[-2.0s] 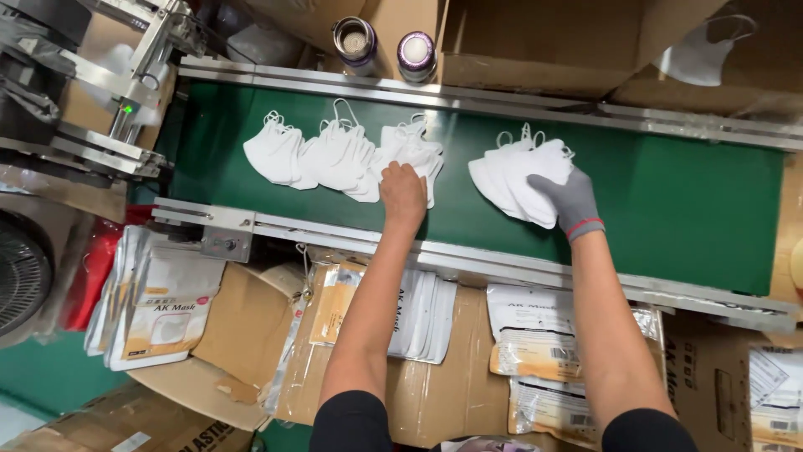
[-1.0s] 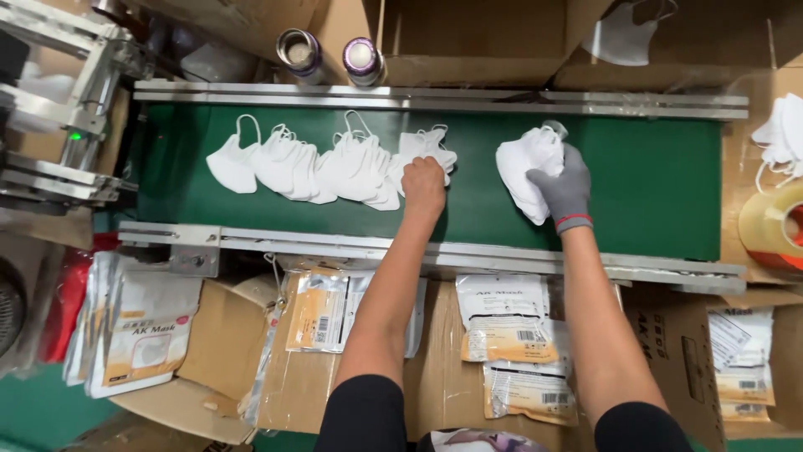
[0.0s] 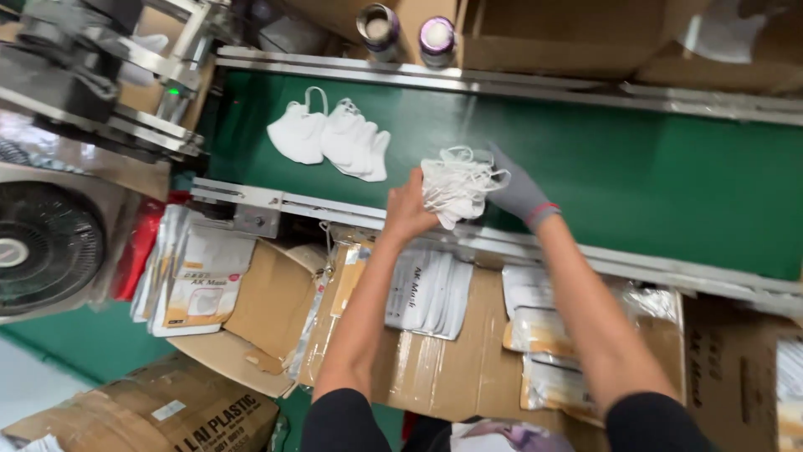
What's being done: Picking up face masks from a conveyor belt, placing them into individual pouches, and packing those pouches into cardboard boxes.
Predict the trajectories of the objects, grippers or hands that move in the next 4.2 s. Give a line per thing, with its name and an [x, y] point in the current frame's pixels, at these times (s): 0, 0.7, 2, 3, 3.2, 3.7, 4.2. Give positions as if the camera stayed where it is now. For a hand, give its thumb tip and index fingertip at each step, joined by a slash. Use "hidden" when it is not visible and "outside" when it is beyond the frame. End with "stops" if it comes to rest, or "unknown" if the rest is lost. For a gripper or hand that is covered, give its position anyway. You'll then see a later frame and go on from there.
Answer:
bunch of white face masks: [457, 186] [468, 186] [539, 196] [468, 254] [427, 272] [487, 315] hidden
white and orange AK Mask pouch: [389, 286] [389, 286] [389, 286] [382, 268] [379, 277] [436, 277] [486, 287]
left hand: [451, 206]/[428, 174] [469, 220]/[456, 170] [539, 207]/[538, 184] [402, 267]/[404, 260] [425, 293]/[420, 282] [485, 295]/[480, 290] [487, 304]/[498, 308]
right hand: [472, 189]/[482, 137] [475, 201]/[474, 161] [557, 207]/[561, 177] [474, 269]/[475, 251] [442, 276]/[434, 268] [483, 294]/[494, 275] [505, 300]/[499, 270]

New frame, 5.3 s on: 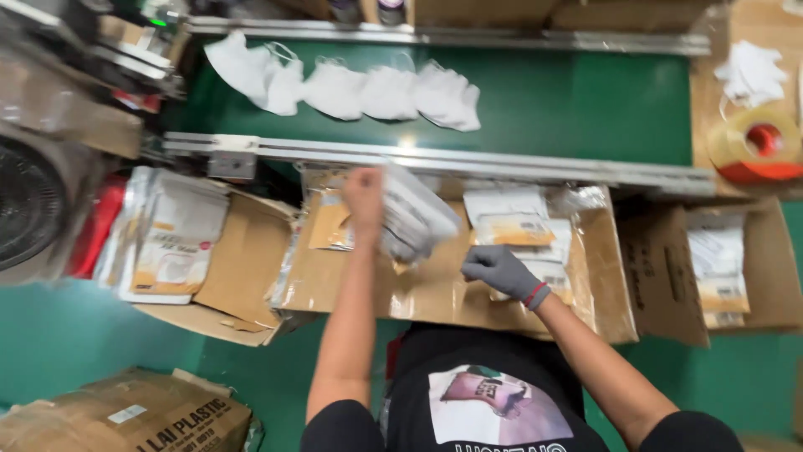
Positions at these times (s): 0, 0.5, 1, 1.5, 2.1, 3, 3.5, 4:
bunch of white face masks: [391, 94] [391, 94] [391, 94] [408, 91] [469, 71] [363, 115] [364, 193] [422, 136]
white and orange AK Mask pouch: [412, 216] [554, 221] [519, 260] stops
left hand: [395, 170]/[394, 176] [480, 210]/[481, 212] [389, 135]/[387, 129] [405, 95]/[397, 92] [349, 94]/[339, 93] [369, 126]/[357, 114] [367, 193]/[348, 184] [424, 162]/[396, 139]
right hand: [463, 256]/[465, 258] [579, 218]/[580, 204] [594, 140]/[605, 144] [407, 87]/[425, 82] [453, 95]/[460, 62] [426, 114]/[438, 89] [440, 170]/[445, 166] [427, 129]/[431, 127]

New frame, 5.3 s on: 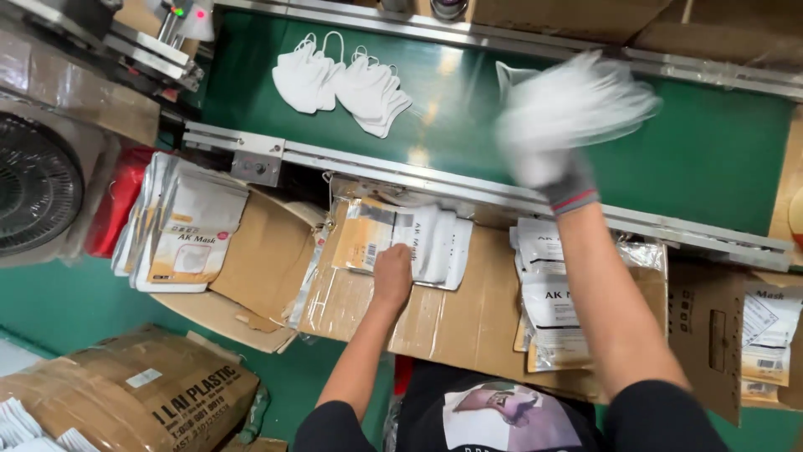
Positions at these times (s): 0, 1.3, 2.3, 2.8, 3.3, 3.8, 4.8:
bunch of white face masks: [571, 110] [482, 234] hidden hidden hidden hidden hidden
bunch of white face masks: [366, 92] [366, 92] [366, 92] [366, 92] [366, 92] [366, 92] [549, 124]
white and orange AK Mask pouch: [383, 239] [491, 168] [474, 274] [431, 251] [551, 306] [596, 297] hidden
pile of filled mask pouches: [542, 257] [542, 257] [542, 257] [542, 257] [555, 260] [601, 318] [650, 268]
left hand: [409, 257]/[411, 254] [479, 245]/[467, 236] [466, 251]/[460, 254] [419, 214]/[421, 224] [586, 349]/[578, 280] [600, 361]/[576, 285] [473, 119]/[464, 119]
right hand: [506, 146]/[508, 128] [498, 232]/[498, 226] [490, 275]/[494, 268] [506, 342]/[507, 333] [579, 278]/[610, 259] [614, 292]/[636, 279] [552, 119]/[556, 111]

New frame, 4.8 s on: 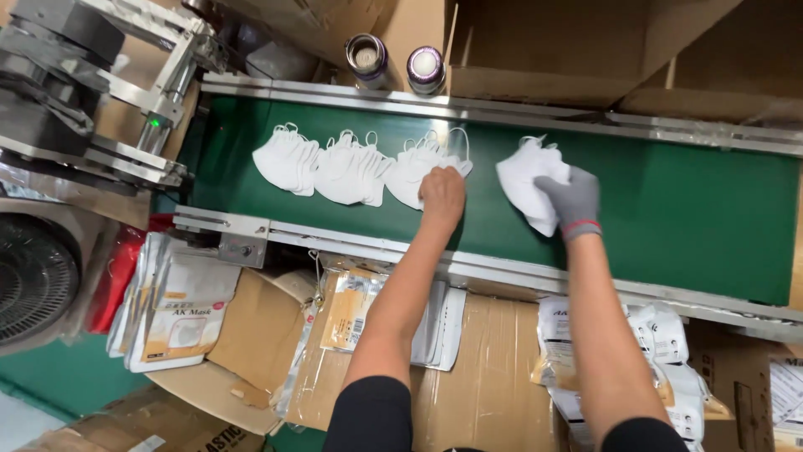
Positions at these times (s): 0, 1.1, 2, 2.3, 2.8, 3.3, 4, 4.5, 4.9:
bunch of white face masks: [532, 182] [496, 152] [428, 189] [439, 205] [447, 203] [465, 199] [475, 269] [436, 299] [481, 339]
white and orange AK Mask pouch: [370, 316] [370, 316] [370, 316] [370, 316] [370, 316] [370, 316] [381, 284] [373, 305] [435, 313]
left hand: [456, 181]/[448, 181] [373, 156]/[368, 155] [432, 219]/[401, 181] [427, 236]/[402, 173] [450, 222]/[440, 188] [438, 243]/[428, 218] [414, 284]/[410, 279] [418, 304]/[413, 301] [475, 306]/[472, 305]
right hand: [531, 181]/[536, 172] [503, 156]/[513, 135] [442, 214]/[446, 174] [456, 211]/[453, 184] [456, 222]/[457, 168] [476, 205]/[483, 177] [484, 273]/[482, 255] [453, 296]/[449, 288] [473, 310]/[480, 290]

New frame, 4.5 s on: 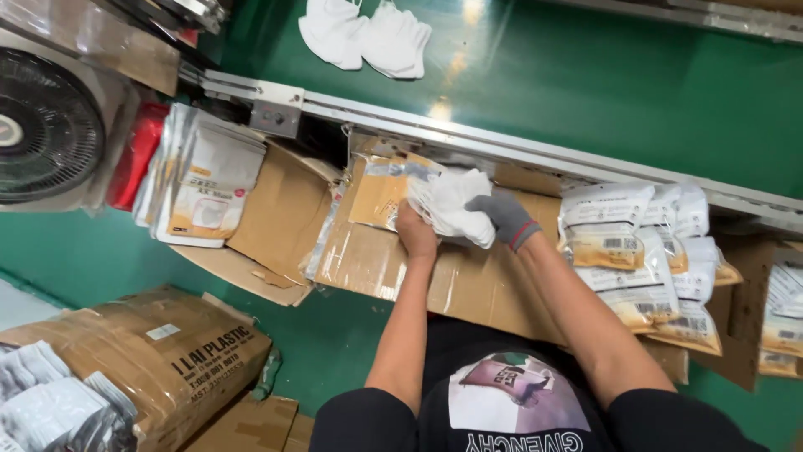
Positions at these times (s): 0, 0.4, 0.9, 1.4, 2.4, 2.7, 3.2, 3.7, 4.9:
bunch of white face masks: [452, 205] [494, 241] hidden hidden hidden hidden hidden hidden hidden
bunch of white face masks: [391, 41] [391, 41] [391, 41] [391, 41] [391, 41] [391, 41] [391, 41] [391, 41] [494, 10]
white and orange AK Mask pouch: [391, 198] [458, 210] [504, 172] [509, 186] [551, 290] [509, 281] [482, 226] [626, 261] [580, 202]
left hand: [436, 201]/[431, 198] [496, 194]/[494, 193] [502, 209]/[525, 201] [511, 226]/[525, 218] [548, 216]/[534, 217] [508, 212]/[503, 213] [456, 178]/[457, 184] [588, 301]/[578, 230] [478, 71]/[474, 55]
right hand: [470, 197]/[466, 193] [490, 208]/[498, 192] [524, 190]/[521, 167] [517, 208]/[516, 181] [543, 220]/[540, 213] [520, 263]/[515, 251] [534, 296]/[537, 284] [623, 247]/[657, 227] [492, 55]/[513, 50]

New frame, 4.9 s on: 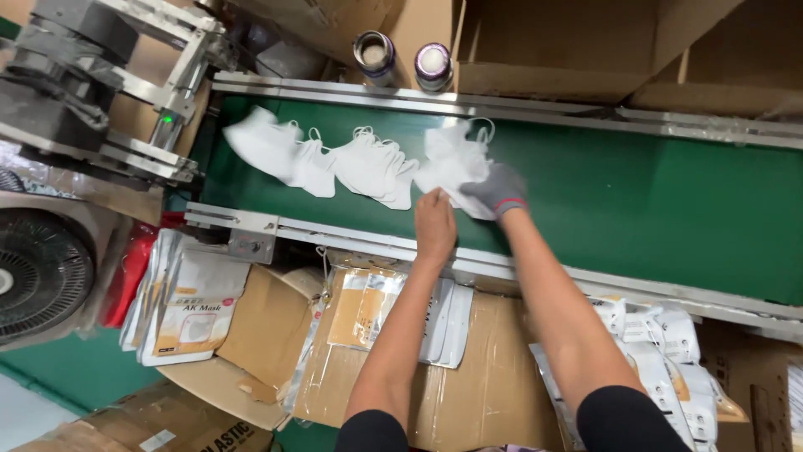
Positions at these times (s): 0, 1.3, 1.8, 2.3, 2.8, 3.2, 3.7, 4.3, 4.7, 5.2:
bunch of white face masks: [454, 169] [513, 178] [503, 173] [436, 200] [435, 211] [421, 213] [445, 237] [412, 312] [450, 315] hidden
white and orange AK Mask pouch: [376, 311] [376, 311] [376, 311] [376, 311] [376, 311] [376, 311] [360, 294] [366, 299] [419, 289] [468, 246]
left hand: [448, 209]/[443, 195] [419, 180]/[417, 180] [394, 173]/[381, 169] [433, 232]/[411, 195] [433, 218]/[419, 197] [436, 234]/[423, 189] [398, 304]/[391, 303] [414, 303]/[410, 283] [447, 303]/[444, 296] [490, 319]/[476, 290]
right hand: [461, 190]/[482, 180] [511, 190]/[521, 168] [517, 180]/[534, 150] [462, 210]/[468, 163] [449, 228]/[451, 198] [438, 231]/[438, 185] [468, 231]/[476, 212] [441, 288]/[431, 279] [453, 295]/[469, 273] [495, 262]/[486, 243]

